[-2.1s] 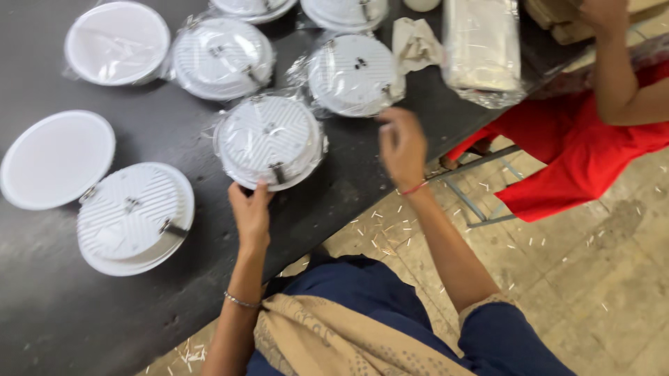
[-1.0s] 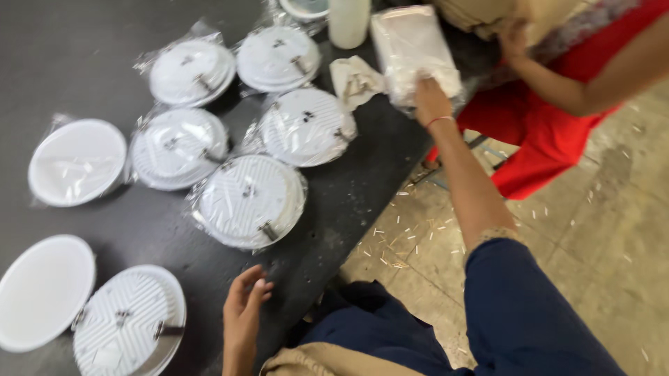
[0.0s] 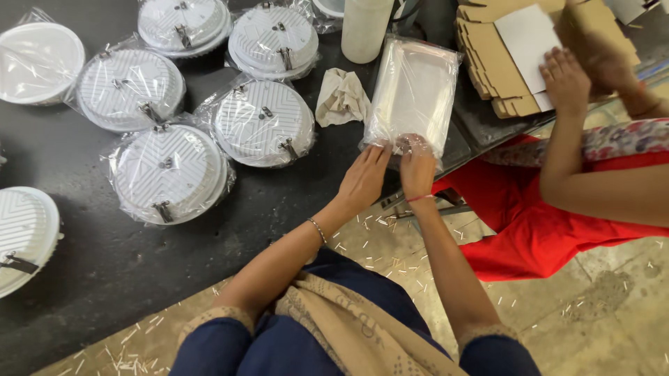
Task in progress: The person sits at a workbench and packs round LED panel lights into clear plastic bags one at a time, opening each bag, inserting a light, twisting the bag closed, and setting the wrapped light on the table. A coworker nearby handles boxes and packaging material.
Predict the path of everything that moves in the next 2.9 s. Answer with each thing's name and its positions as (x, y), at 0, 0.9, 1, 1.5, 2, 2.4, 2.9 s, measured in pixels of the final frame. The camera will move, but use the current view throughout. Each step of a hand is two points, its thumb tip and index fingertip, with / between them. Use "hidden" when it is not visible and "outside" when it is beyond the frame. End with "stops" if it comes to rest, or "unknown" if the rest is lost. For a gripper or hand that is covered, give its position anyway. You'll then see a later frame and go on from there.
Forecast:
clear plastic bag: hidden hidden hidden (398, 153) (408, 213) (324, 212) (114, 349)
left hand: (378, 174)/(389, 145) (383, 178)/(391, 146) (387, 176)/(391, 145) (398, 173)/(400, 144) (397, 182)/(405, 152) (268, 233)/(274, 223) (32, 338)/outside
right hand: (402, 145)/(403, 139) (405, 148)/(407, 144) (405, 150)/(409, 146) (390, 185)/(391, 184) (473, 183)/(467, 185) (347, 115)/(341, 116) outside

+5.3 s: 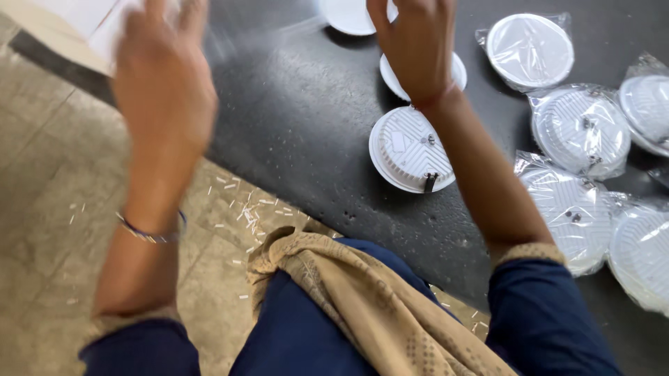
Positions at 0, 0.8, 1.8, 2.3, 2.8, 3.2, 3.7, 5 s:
round white LED panel light: (402, 75) (426, 73) (355, 134) (311, 137) (266, 131) (253, 127) (240, 125) (284, 164)
clear plastic bag: (267, 31) (252, 80) (257, 96) (234, 116) (233, 117) (249, 134) (236, 129) (288, 151)
left hand: (187, 60)/(192, 23) (276, 126)/(287, 86) (294, 154)/(301, 112) (292, 177)/(304, 133) (289, 174)/(301, 124) (257, 202)/(255, 147) (240, 163)/(248, 130) (289, 110)/(285, 102)

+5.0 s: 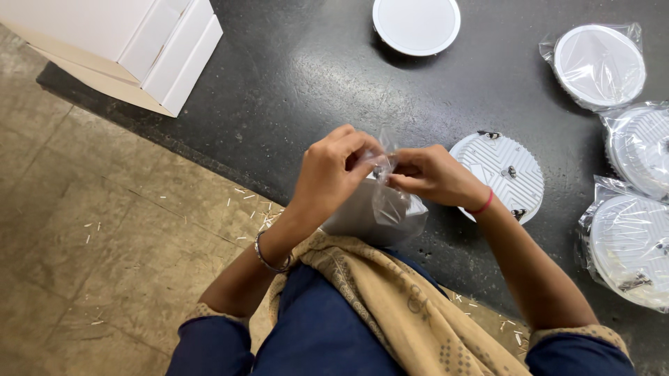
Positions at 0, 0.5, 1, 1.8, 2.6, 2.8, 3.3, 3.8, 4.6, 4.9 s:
round white LED panel light: (368, 212) (383, 215) (376, 212) (390, 217) (627, 42) (616, 58) (607, 66) stops
clear plastic bag: (376, 202) (387, 205) (383, 204) (392, 210) (628, 41) (618, 55) (609, 63) stops
left hand: (379, 158)/(374, 149) (405, 187)/(380, 160) (387, 173)/(384, 149) (381, 182)/(389, 172) (273, 140)/(274, 127) (268, 150)/(268, 139) (481, 232)/(490, 223) outside outside outside
right hand: (391, 179)/(382, 166) (396, 159)/(381, 145) (396, 163)/(380, 155) (396, 188)/(394, 177) (591, 74)/(596, 62) (578, 83)/(584, 74) (656, 256)/(665, 250) outside outside outside

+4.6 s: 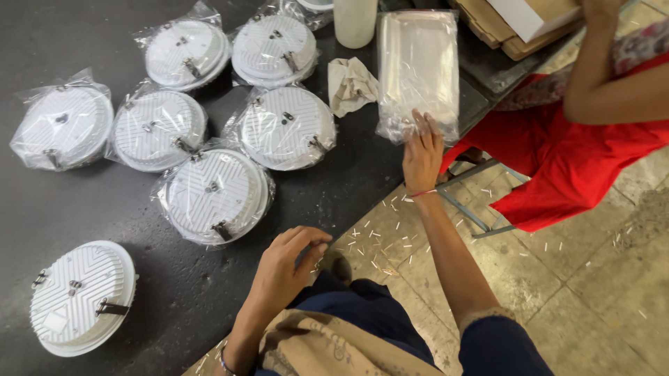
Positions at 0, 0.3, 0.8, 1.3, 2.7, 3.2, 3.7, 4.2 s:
clear plastic bag: hidden (322, 209) (143, 344) outside outside outside outside outside
left hand: (322, 248)/(324, 238) (289, 268)/(267, 234) outside outside outside outside outside outside
right hand: (408, 140)/(405, 125) (334, 210)/(324, 201) (167, 281)/(156, 272) outside/(3, 373) outside outside (12, 354)/outside outside

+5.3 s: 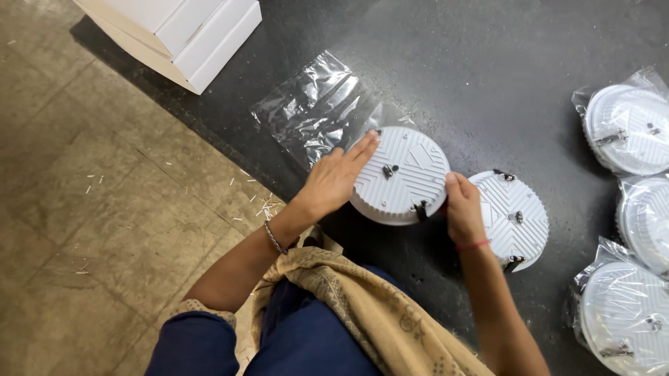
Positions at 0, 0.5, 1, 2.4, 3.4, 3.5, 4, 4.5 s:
round white LED panel light: (398, 174) (355, 166) (350, 156) (318, 141) (382, 238) (382, 243) (391, 250) (402, 251)
clear plastic bag: (319, 110) (299, 113) (311, 133) (315, 145) (385, 219) (387, 226) (393, 235) (404, 237)
left hand: (348, 170)/(373, 136) (338, 168)/(362, 139) (354, 178)/(380, 151) (317, 171)/(339, 155) (374, 188)/(374, 183) (382, 191)/(381, 183) (389, 196)/(388, 187) (407, 226)/(403, 199)
right hand: (448, 176)/(433, 178) (398, 181)/(391, 169) (397, 172)/(391, 159) (365, 149)/(360, 142) (403, 208)/(391, 193) (397, 214)/(391, 202) (393, 214)/(387, 202) (399, 188)/(387, 196)

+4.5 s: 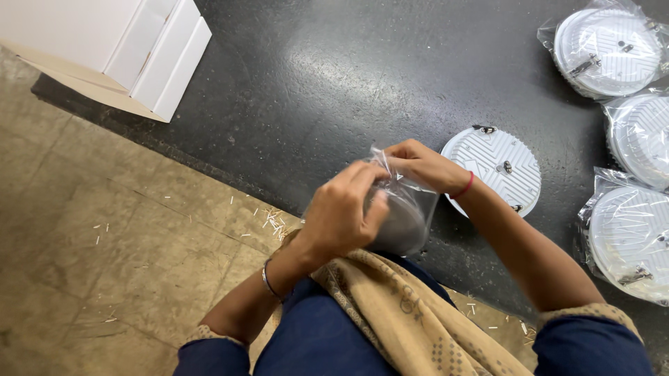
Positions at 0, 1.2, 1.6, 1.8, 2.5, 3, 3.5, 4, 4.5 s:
round white LED panel light: (389, 221) (373, 217) (387, 216) (390, 217) outside outside outside stops
round white LED panel light: (491, 172) (491, 172) (491, 172) (491, 172) (491, 172) (491, 172) (491, 172) (508, 170) (576, 126)
clear plastic bag: (391, 209) (375, 211) (388, 212) (392, 213) outside outside outside stops
left hand: (389, 196)/(380, 172) (363, 182)/(369, 177) (362, 189)/(375, 172) (367, 186)/(375, 162) (339, 196)/(319, 174) (406, 229)/(393, 203) (427, 217)/(421, 196) (453, 183)/(432, 153) (424, 189)/(399, 160)
right hand: (380, 163)/(371, 175) (376, 173)/(367, 176) (386, 176)/(370, 171) (383, 195)/(371, 169) outside outside outside (531, 182)/(519, 179) (560, 148)/(576, 130)

